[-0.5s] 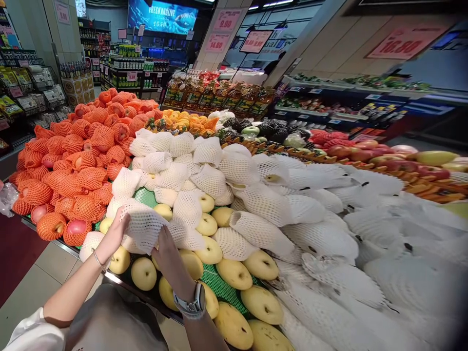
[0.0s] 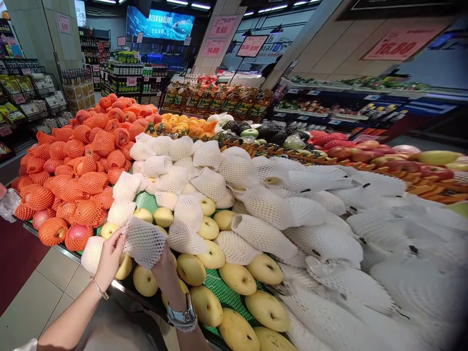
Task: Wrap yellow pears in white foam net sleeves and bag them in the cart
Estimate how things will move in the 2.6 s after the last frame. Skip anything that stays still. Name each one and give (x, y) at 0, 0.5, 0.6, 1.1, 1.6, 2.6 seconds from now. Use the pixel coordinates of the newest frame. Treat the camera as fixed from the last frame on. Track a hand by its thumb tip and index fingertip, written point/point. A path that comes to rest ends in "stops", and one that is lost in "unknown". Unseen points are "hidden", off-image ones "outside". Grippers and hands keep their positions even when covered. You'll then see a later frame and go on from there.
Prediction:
yellow pear: (141, 240) (149, 237) (148, 241) (146, 189) (149, 190) hidden
white foam net sleeve: (145, 242) (154, 244) (154, 248) (149, 191) (161, 198) hidden
left hand: (130, 234)/(133, 231) (138, 249)/(122, 216) (149, 259)/(133, 218) (149, 202)/(141, 178) (156, 205)/(157, 192) outside

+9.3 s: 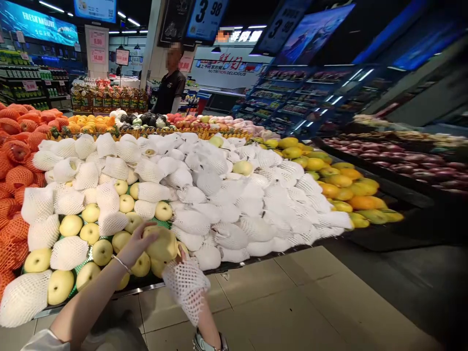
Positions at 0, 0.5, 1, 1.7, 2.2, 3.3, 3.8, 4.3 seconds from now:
yellow pear: (161, 244) (116, 251) (92, 242) (90, 242) (100, 238) (72, 214) (70, 234) hidden
white foam net sleeve: hidden hidden (107, 252) (94, 242) (102, 238) (70, 214) (70, 234) hidden
left hand: (157, 232)/(159, 225) (118, 247)/(123, 235) (89, 239)/(92, 228) (67, 235)/(80, 229) (71, 243)/(84, 235) outside unknown

